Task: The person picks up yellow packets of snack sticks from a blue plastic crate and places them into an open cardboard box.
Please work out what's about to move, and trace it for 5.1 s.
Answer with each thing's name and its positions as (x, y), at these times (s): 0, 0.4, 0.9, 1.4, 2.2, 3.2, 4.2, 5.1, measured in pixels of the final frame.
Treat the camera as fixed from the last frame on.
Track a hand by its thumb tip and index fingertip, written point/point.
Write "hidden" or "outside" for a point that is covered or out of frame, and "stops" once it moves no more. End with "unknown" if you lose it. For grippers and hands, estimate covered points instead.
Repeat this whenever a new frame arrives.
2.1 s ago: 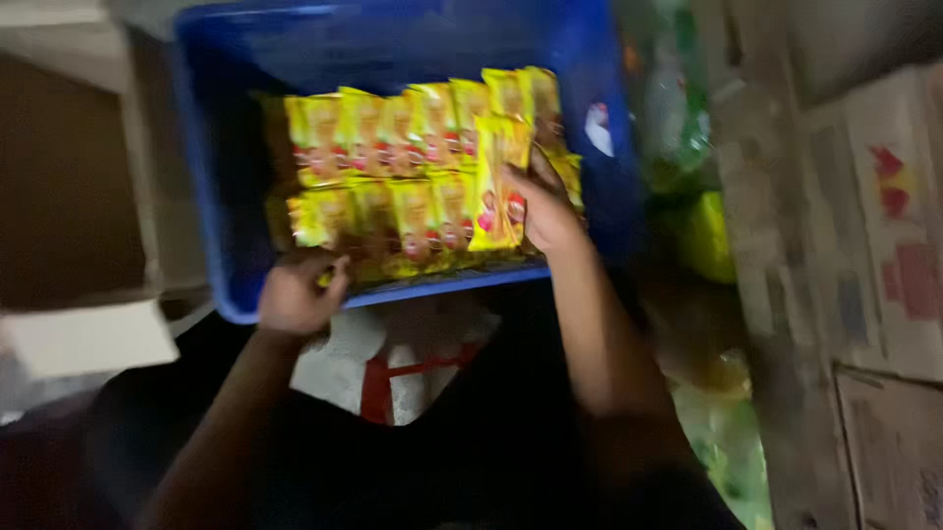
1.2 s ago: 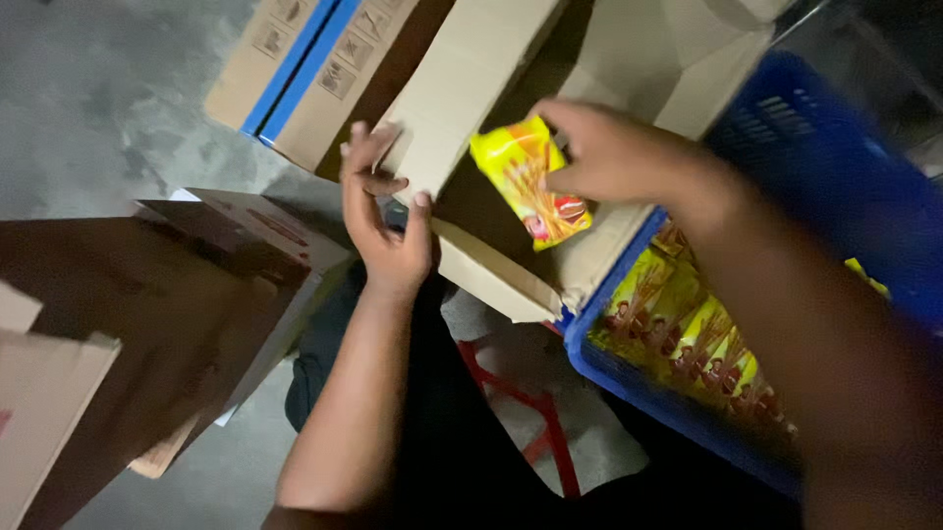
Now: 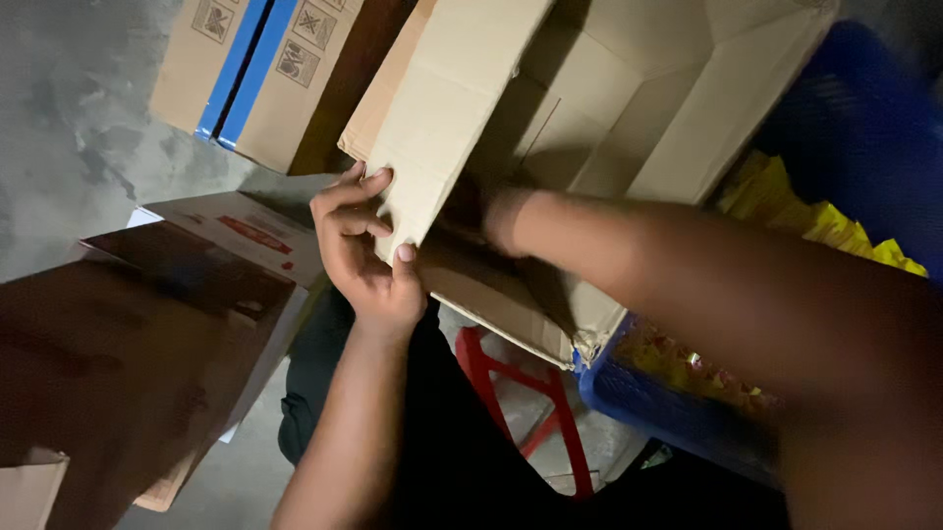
yellow snack stick packets: hidden hidden hidden (917, 472) (839, 400) (858, 421) hidden hidden
left hand: (410, 255)/(386, 248) (413, 248)/(390, 243) (409, 269)/(391, 242) (435, 315)/(427, 301) (433, 315)/(431, 334) (447, 308)/(420, 278) (453, 324)/(422, 296) (445, 320)/(413, 293)
right hand: (506, 255)/(508, 249) (472, 217)/(465, 210) (657, 244)/(623, 231) (778, 448)/(770, 434) (786, 396)/(821, 365) (807, 443)/(886, 395) (505, 193)/(515, 180) (532, 229)/(534, 225)

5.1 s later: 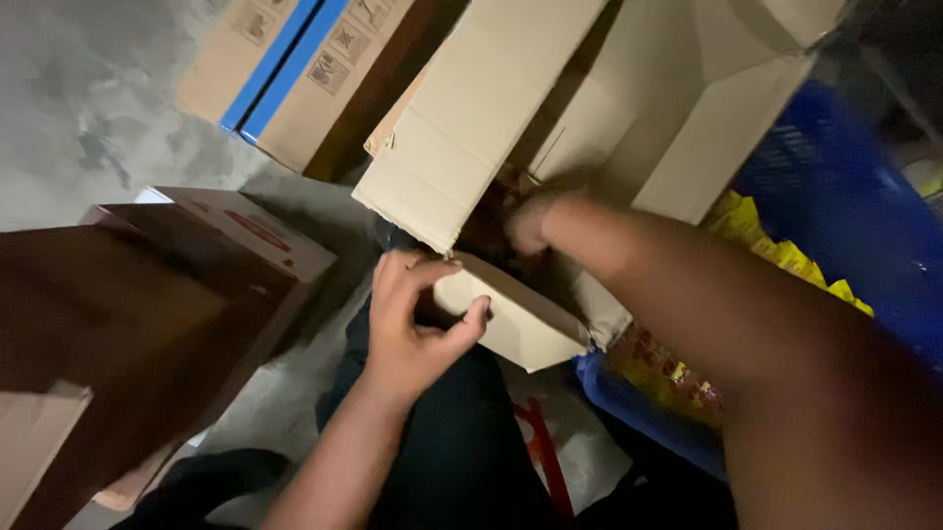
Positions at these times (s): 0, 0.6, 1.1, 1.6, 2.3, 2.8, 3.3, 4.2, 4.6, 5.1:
yellow snack stick packets: hidden hidden (801, 434) (769, 397) (817, 402) (823, 474) (641, 154) (582, 170) (569, 174) (549, 174)
left hand: (483, 306)/(458, 276) (505, 341)/(495, 304) (496, 310)/(475, 271) (466, 281)/(406, 216) (464, 267)/(419, 228) (473, 281)/(475, 266) (510, 317)/(511, 303) (517, 325)/(503, 315) stops
right hand: (541, 249)/(542, 247) (807, 494)/(771, 466) (840, 444)/(835, 428) (747, 435)/(754, 389) (811, 417)/(806, 415) (869, 487)/(804, 450) (628, 217)/(673, 118) (546, 188)/(554, 179) (517, 232)/(523, 231) (522, 225)/(547, 185)

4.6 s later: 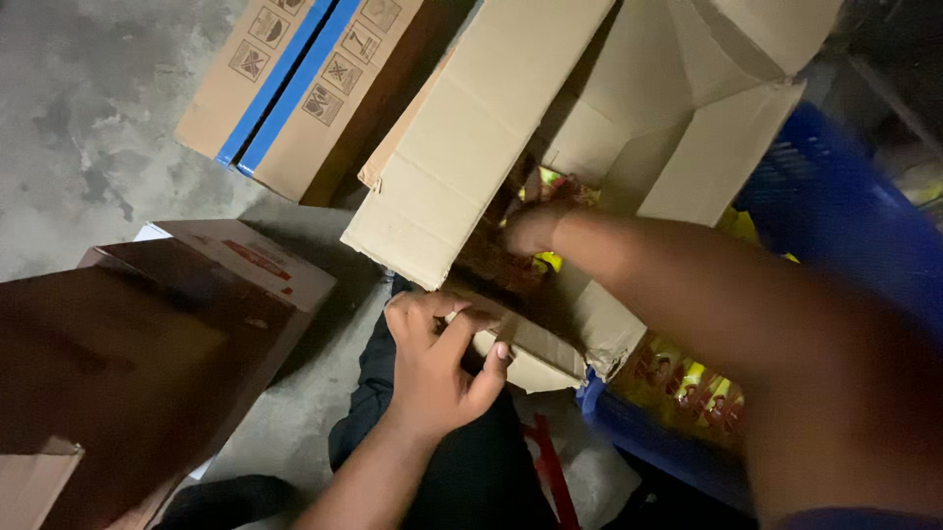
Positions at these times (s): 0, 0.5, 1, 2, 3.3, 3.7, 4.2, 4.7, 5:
yellow snack stick packets: (557, 191) (537, 192) (534, 198) (552, 208) stops
yellow snack stick packets: hidden hidden hidden hidden (830, 454) (804, 446) (884, 445) (891, 372) (627, 132)
left hand: (501, 354)/(491, 340) (501, 352)/(492, 343) (499, 347)/(491, 338) (490, 356)/(498, 338) (535, 379)/(526, 341) (519, 374)/(518, 335) (475, 309)/(453, 282) (437, 209)/(442, 165) (484, 240)/(475, 133)
right hand: (508, 251)/(514, 249) (511, 245)/(536, 204) (547, 228)/(547, 220) (781, 467)/(770, 439) (720, 428)/(756, 451) (737, 432)/(776, 393) (809, 434)/(814, 429) (797, 395)/(849, 335) (639, 189)/(640, 131)

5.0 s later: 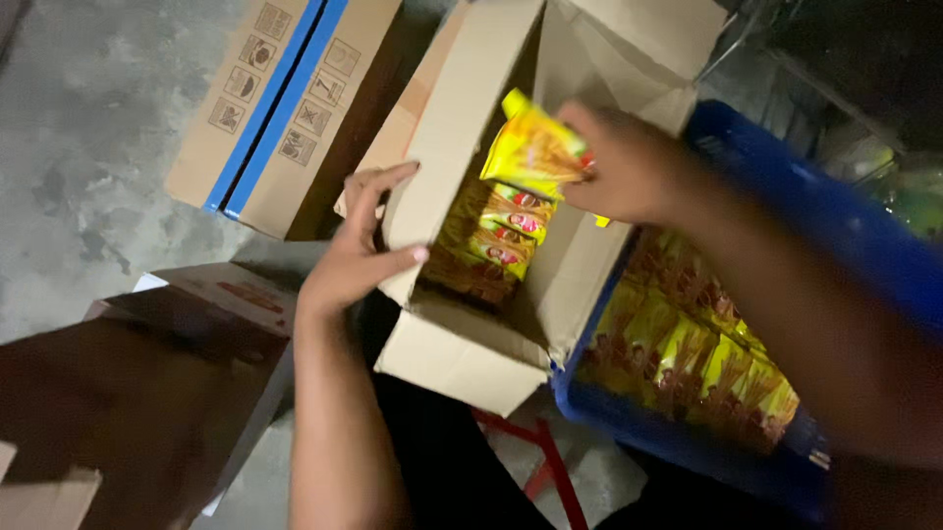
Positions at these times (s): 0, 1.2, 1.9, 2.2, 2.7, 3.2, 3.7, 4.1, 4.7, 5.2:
yellow snack stick packets: (538, 152) (520, 197) (519, 184) (525, 171) (510, 199) (523, 184) stops
yellow snack stick packets: hidden hidden hidden hidden hidden hidden hidden (817, 422) (789, 406) (802, 417)
left hand: (432, 259)/(413, 165) (435, 267)/(418, 172) (433, 265)/(416, 172) (433, 264)/(416, 171) (435, 263)/(417, 169) (434, 256)/(414, 165) (374, 242)/(389, 231) (443, 332)/(395, 283) (383, 287)/(334, 277) (398, 297)/(351, 284)
right hand: (570, 198)/(565, 145) (517, 188)/(534, 186) (491, 233)/(503, 197) (482, 243)/(505, 203) (503, 236)/(525, 220) (505, 195)/(524, 197) (756, 418)/(729, 391) (761, 435)/(758, 416) (747, 428)/(743, 417) (762, 415)/(765, 437)

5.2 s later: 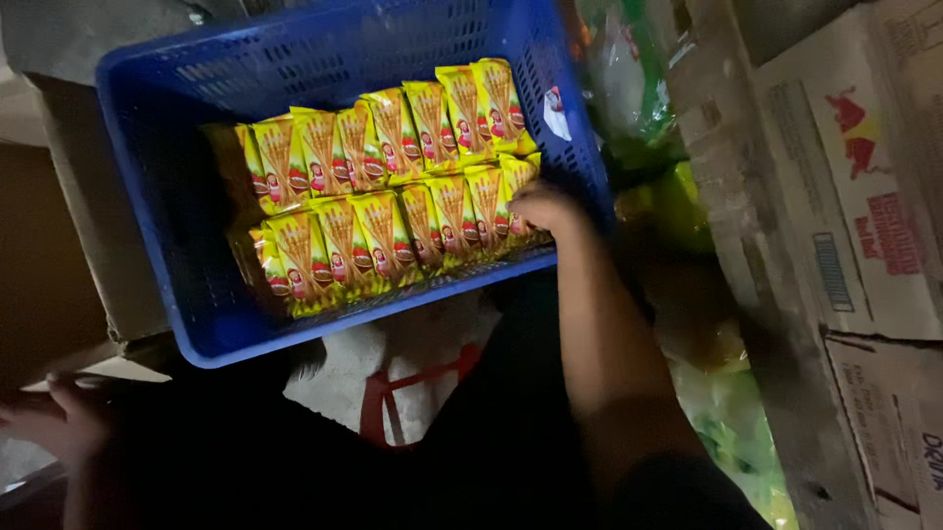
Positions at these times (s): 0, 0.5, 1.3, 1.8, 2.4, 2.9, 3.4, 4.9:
yellow snack stick packets: (520, 191) (474, 154) (327, 249) outside (151, 187) (114, 173) (160, 168) (156, 183)
left hand: (51, 381)/outside (68, 384)/(7, 381) outside outside outside outside outside outside
right hand: (511, 214)/(523, 230) (486, 177)/(506, 151) (313, 273)/(312, 209) outside (91, 153)/(145, 152) (132, 224)/(149, 202) (183, 257)/(216, 222) (123, 201)/(139, 196)

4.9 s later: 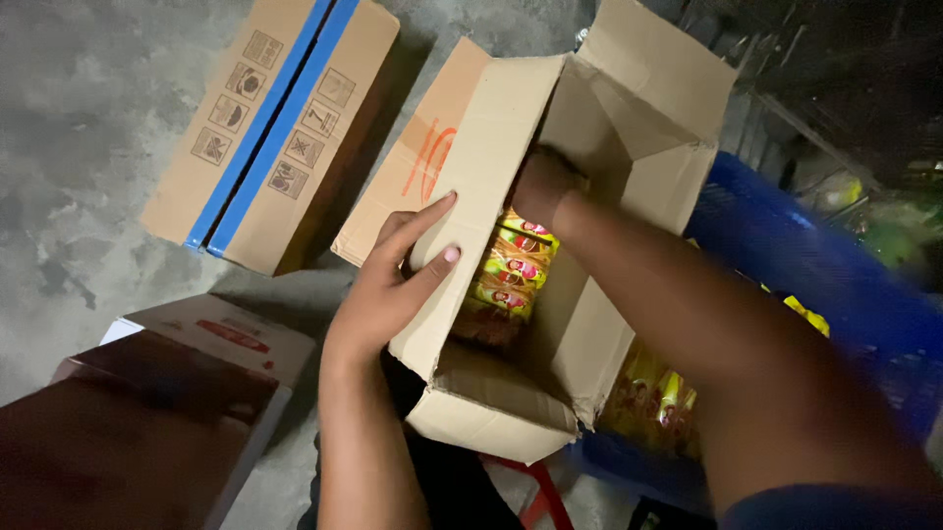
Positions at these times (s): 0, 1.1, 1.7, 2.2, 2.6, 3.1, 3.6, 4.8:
left hand: (455, 261)/(453, 201) (453, 251)/(451, 195) (454, 253)/(451, 196) (452, 254)/(449, 197) (450, 256)/(448, 197) (455, 249)/(451, 190) (379, 298)/(376, 276) (385, 367)/(361, 360)
right hand: (512, 194)/(514, 192) (530, 205)/(537, 203) (556, 216)/(570, 209) (531, 221)/(533, 211) (486, 232)/(478, 219) (481, 203)/(462, 179) (747, 514)/(722, 512) (722, 449)/(710, 446)

